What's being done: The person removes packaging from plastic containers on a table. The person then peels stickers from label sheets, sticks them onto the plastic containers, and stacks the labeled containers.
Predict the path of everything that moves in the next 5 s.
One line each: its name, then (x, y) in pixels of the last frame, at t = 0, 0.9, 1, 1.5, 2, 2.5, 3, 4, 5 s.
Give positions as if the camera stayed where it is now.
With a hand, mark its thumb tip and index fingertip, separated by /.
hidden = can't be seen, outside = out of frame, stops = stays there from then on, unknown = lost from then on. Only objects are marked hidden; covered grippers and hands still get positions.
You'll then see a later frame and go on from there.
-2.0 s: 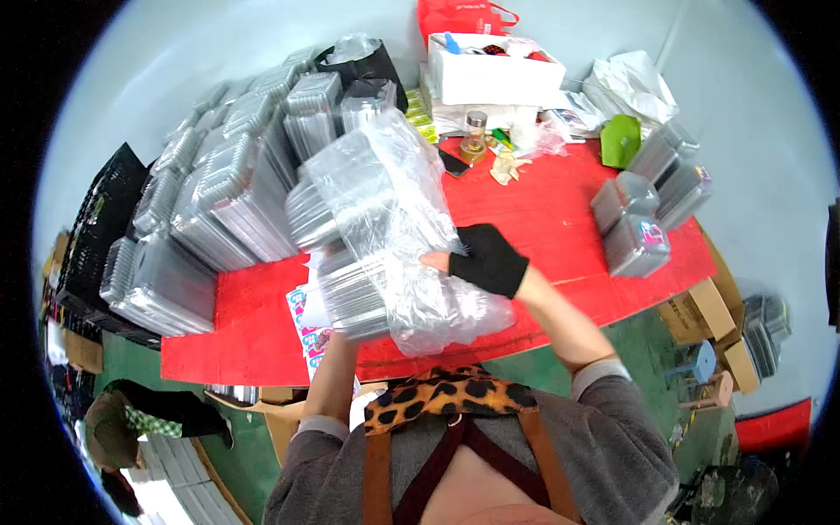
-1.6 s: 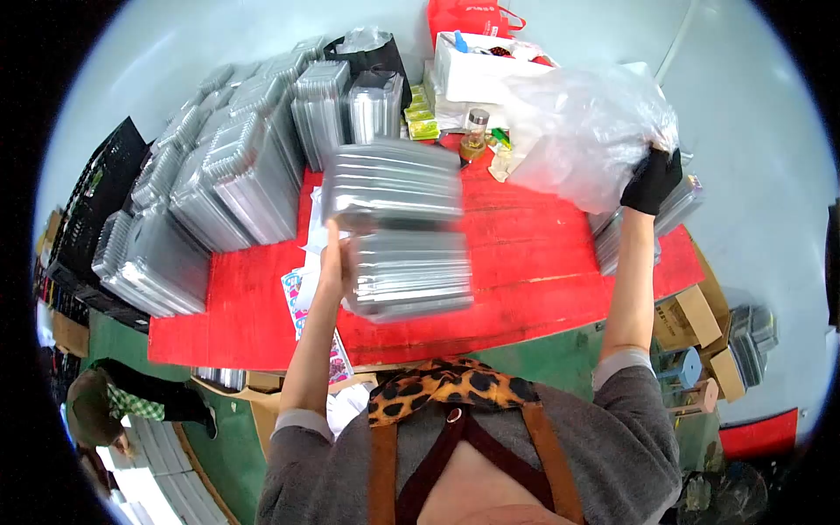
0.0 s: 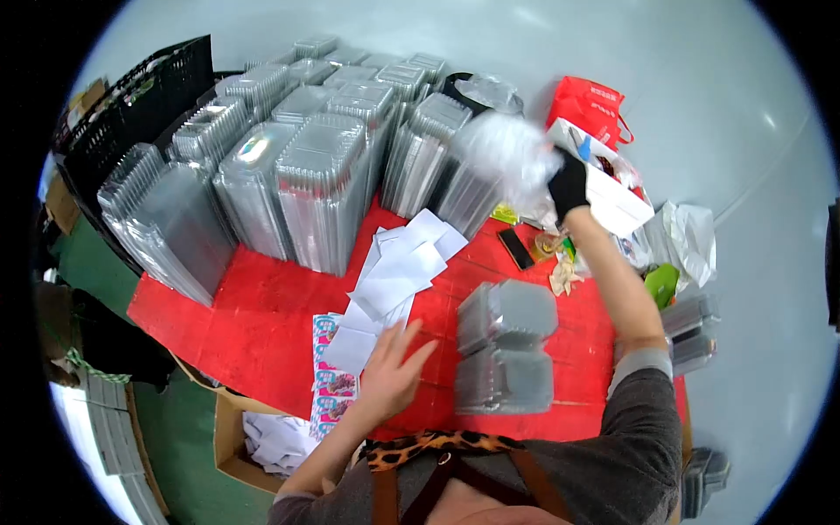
stack of clear clamshell containers: (505, 348) (505, 348) (505, 348) (505, 348) (505, 348) (506, 348) (520, 367) (557, 362) (557, 362)
pile of white backing papers: (394, 278) (394, 278) (394, 278) (384, 279) (501, 348) stops
grape label sheet: (331, 381) (331, 381) (331, 381) (331, 381) (329, 386) (336, 380) (487, 386) (428, 406) (422, 396)
grape sticker: hidden hidden hidden hidden hidden hidden (494, 350) (541, 388) (511, 394)
grape sticker: hidden hidden hidden hidden hidden hidden (503, 400) (449, 402) (435, 378)
grape sticker: hidden hidden hidden hidden hidden hidden (496, 429) (449, 434) (442, 411)
left hand: (411, 368)/(428, 345) (334, 344)/(317, 329) (340, 348)/(318, 331) (392, 311)/(363, 281) (362, 345)/(335, 337) (344, 351)/(327, 349) (505, 390)/(501, 387) (449, 397)/(450, 397) (429, 393)/(431, 390)
right hand: (537, 158)/(533, 143) (479, 100)/(492, 93) (476, 105)/(487, 96) (559, 266)/(561, 244) (605, 380)/(609, 368) (529, 374)/(544, 349) (539, 398)/(549, 378) (565, 405)/(569, 398) (552, 410)/(550, 404)

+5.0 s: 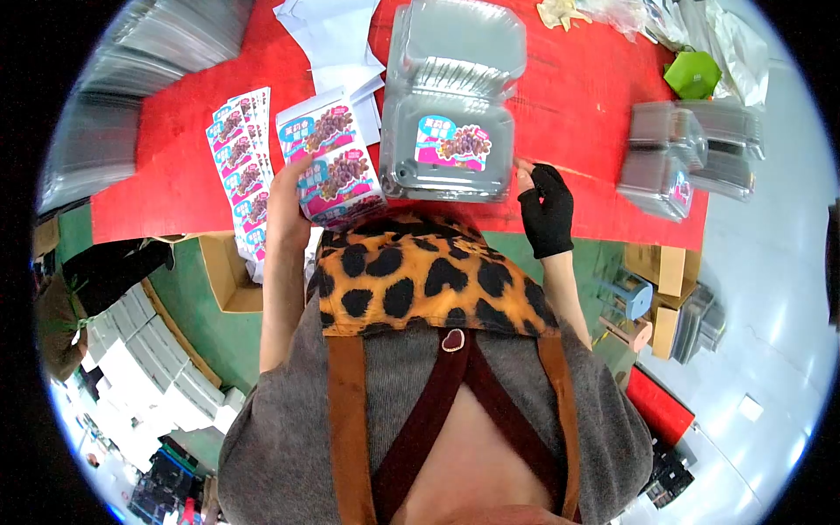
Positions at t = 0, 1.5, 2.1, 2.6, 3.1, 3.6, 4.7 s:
grape label sheet: (328, 160) (419, 150) (418, 141) (419, 144) (388, 135) (376, 144) (370, 164)
grape sticker: (318, 133) (413, 134) (417, 129) (418, 128) (570, 199) (457, 148) (473, 151)
grape sticker: (336, 179) (416, 181) hidden hidden (400, 99) (387, 82) (385, 118)
grape sticker: hidden hidden hidden hidden (372, 169) (371, 154) (363, 191)
grape sticker: hidden hidden hidden hidden (363, 226) (369, 229) (361, 258)
left hand: (307, 156)/(319, 150) (407, 166)/(421, 151) (408, 160)/(428, 142) (410, 159)/(428, 143) (381, 101)/(389, 81) (359, 67)/(380, 65) (353, 98)/(379, 91)
right hand: (521, 174)/(520, 165) (451, 166)/(446, 142) (442, 168)/(440, 141) (448, 160)/(441, 132) (607, 208)/(615, 182) (463, 175)/(455, 154) (536, 187)/(523, 179)

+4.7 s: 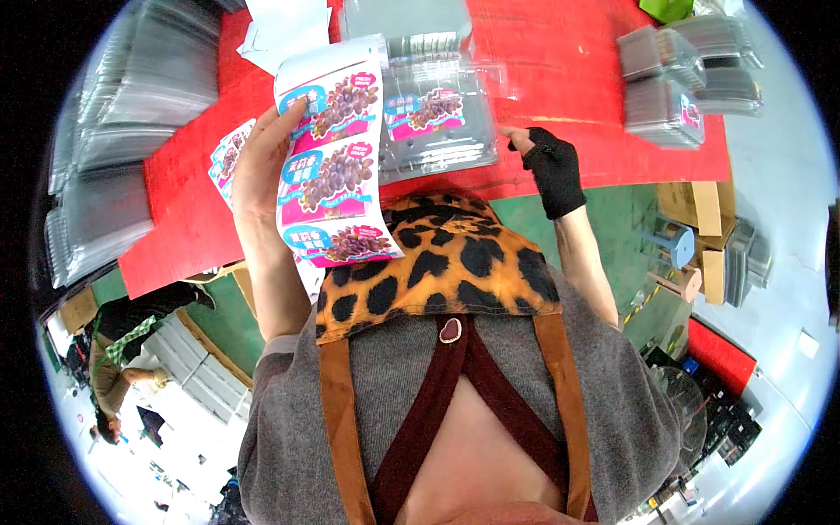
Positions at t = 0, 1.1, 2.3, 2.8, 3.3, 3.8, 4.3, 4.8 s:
grape label sheet: (333, 155) (316, 116) (365, 133) (342, 140) (337, 155) (328, 158) (330, 172) (323, 164)
grape sticker: (424, 113) (421, 123) hidden hidden hidden (504, 121) stops
grape sticker: (329, 109) (299, 101) (364, 131) (371, 144) (363, 153) (364, 162) (366, 172) (364, 165)
grape sticker: (328, 180) (350, 139) hidden hidden hidden hidden hidden hidden
clear clamshell container: (427, 72) (417, 71) (496, 83) stops
left hand: (293, 101)/(318, 88) (267, 120)/(277, 100) (379, 179)/(377, 168) (382, 184)/(376, 181) (383, 197)/(362, 202) (382, 206)/(367, 205) stops
right hand: (518, 135)/(504, 132) (480, 138)/(476, 78) (397, 171)/(389, 148) (408, 174)/(391, 155) (387, 192)/(387, 170) (391, 201)/(392, 177) (399, 194)/(396, 177) (391, 194)/(387, 175)

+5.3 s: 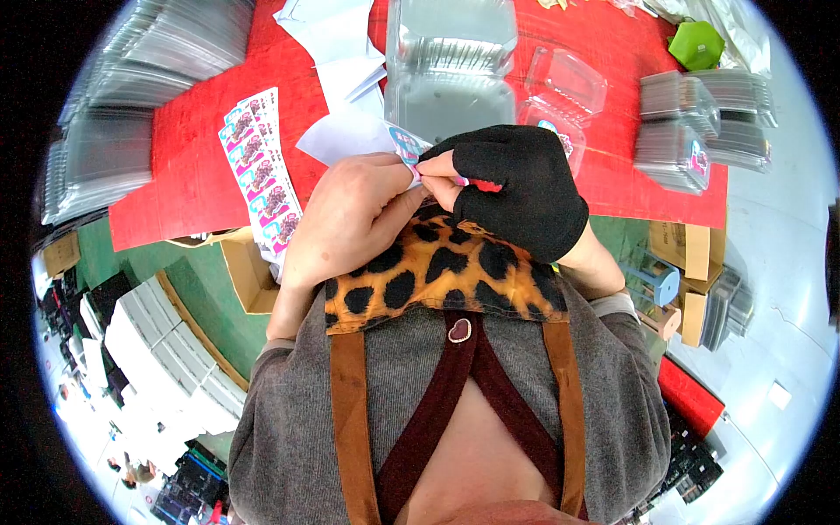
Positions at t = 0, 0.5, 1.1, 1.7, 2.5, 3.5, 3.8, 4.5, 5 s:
grape label sheet: (370, 139) (372, 129) (387, 133) (414, 103) (392, 62) (394, 94) (365, 95) (369, 89) (262, 109)
grape sticker: (408, 150) (412, 142) (413, 133) (456, 127) (413, 112) (412, 110) (399, 148) (413, 147) (500, 101)
left hand: (418, 196)/(397, 195) (421, 188)/(400, 190) (415, 169)/(415, 158) (429, 184)/(432, 166) (355, 114)/(371, 112) (357, 89)/(386, 84) (351, 98)/(352, 87) (326, 83)/(357, 71) (205, 128)/(220, 108)
right hand: (437, 186)/(437, 171) (446, 177)/(444, 165) (454, 164)/(443, 135) (461, 165)/(466, 148) (433, 156)/(442, 140) (414, 173)/(399, 144) (449, 146)/(448, 115) (455, 190)/(444, 170) (520, 108)/(537, 103)

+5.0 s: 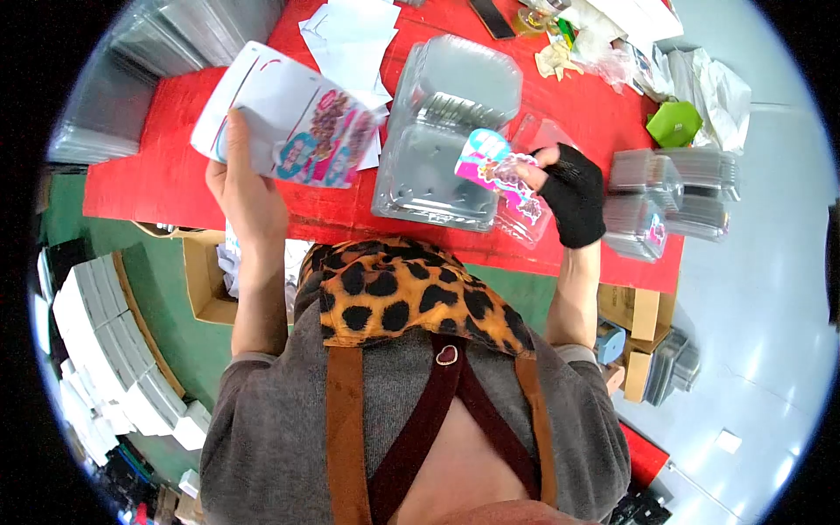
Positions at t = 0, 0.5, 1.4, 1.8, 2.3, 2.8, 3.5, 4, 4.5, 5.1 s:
grape label sheet: (289, 121) (292, 135) (331, 176) (329, 175) (317, 170) (340, 147) (406, 161) (404, 183) (309, 141) (318, 133)
grape sticker: (496, 167) (452, 171) (451, 173) (451, 173) (465, 144) (461, 185) (531, 208) hidden hidden hidden
grape sticker: (315, 138) (310, 159) (330, 192) (314, 180) (300, 146) (327, 119) (412, 156) (425, 220) (453, 164) (448, 173)
grape sticker: (345, 151) (340, 173) (352, 228) (351, 214) (325, 200) (356, 175) (406, 211) (357, 188) (315, 169) (321, 151)
clear clamshell container: (448, 131) (448, 131) (448, 131) (448, 131) (462, 124) (479, 128) (543, 171) stops
left hand: (232, 121)/(248, 105) (254, 135)/(251, 115) (297, 147)/(313, 138) (284, 141)/(300, 139) (285, 144)/(293, 132) (329, 139)/(328, 123) (409, 197)/(413, 178) (413, 239)/(406, 234) (308, 163)/(311, 154) (301, 149)/(309, 163)
right hand: (514, 177)/(529, 175) (464, 170)/(485, 169) (413, 234)/(394, 209) (507, 210)/(507, 201) (531, 201)/(509, 194) (510, 212)/(525, 170) (564, 208)/(575, 201) (449, 233)/(445, 206) (472, 186)/(467, 172) (505, 198)/(508, 196)

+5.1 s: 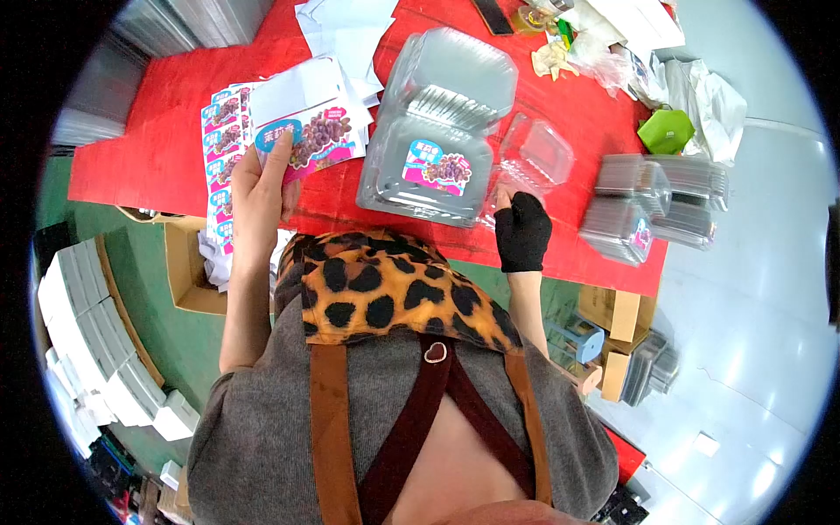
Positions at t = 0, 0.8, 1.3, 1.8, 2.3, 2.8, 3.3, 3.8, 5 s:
grape label sheet: (306, 121) (303, 75) (325, 84) (391, 124) (397, 152) (383, 157) (389, 152) (372, 154) (267, 92)
grape sticker: (437, 168) (453, 147) (548, 200) (536, 219) (536, 219) (536, 219) (536, 219) (536, 219) hidden
grape sticker: (308, 139) (320, 103) (334, 96) (399, 131) (420, 165) (402, 168) (405, 162) (409, 163) (446, 161)
clear clamshell container: (437, 126) (455, 123) (567, 172) (546, 183) stops
left hand: (287, 137)/(295, 152) (293, 140)/(303, 153) (303, 140)/(317, 136) (359, 158)/(367, 161) (404, 196)/(409, 194) (400, 197)/(403, 194) (398, 190)/(398, 188) (408, 202)/(410, 195) (260, 122)/(293, 124)
right hand: (494, 196)/(497, 194) (514, 178)/(483, 166) (560, 211)/(566, 188) (546, 216)/(554, 211) (424, 208)/(431, 190) (421, 204)/(425, 190) (428, 200)/(437, 187) (439, 199)/(450, 189) (456, 187)/(455, 172)

